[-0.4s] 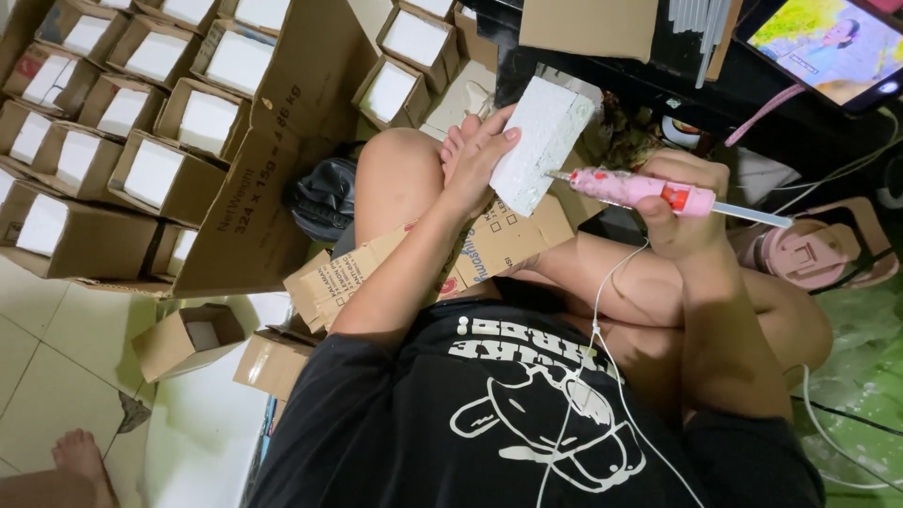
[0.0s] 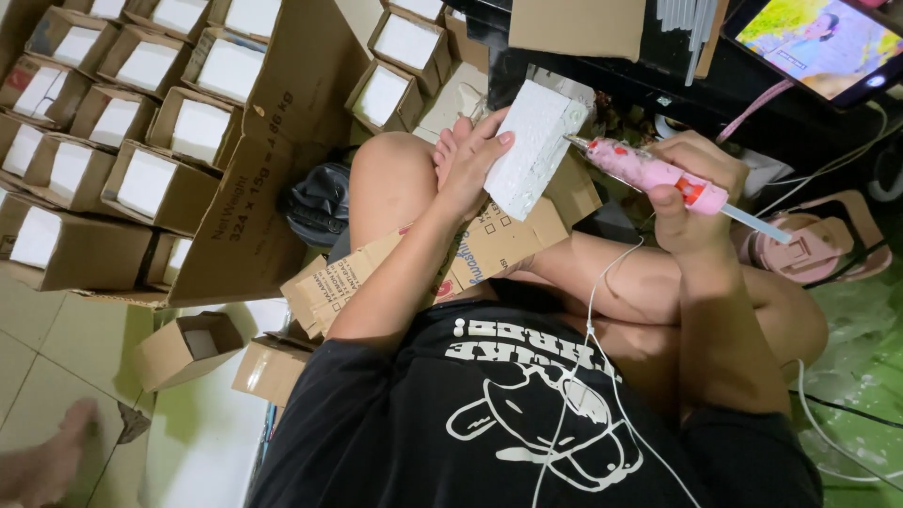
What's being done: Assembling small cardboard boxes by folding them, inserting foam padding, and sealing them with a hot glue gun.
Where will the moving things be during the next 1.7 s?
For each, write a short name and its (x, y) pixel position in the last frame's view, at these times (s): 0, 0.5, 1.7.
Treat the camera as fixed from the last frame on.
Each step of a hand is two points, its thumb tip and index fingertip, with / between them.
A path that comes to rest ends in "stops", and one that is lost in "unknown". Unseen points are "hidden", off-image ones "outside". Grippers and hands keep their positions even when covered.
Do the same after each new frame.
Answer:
pink hot glue gun: (652, 174) (654, 167) (608, 209)
right hand: (655, 188)/(646, 161) (653, 181)/(655, 164) (602, 213)/(623, 215)

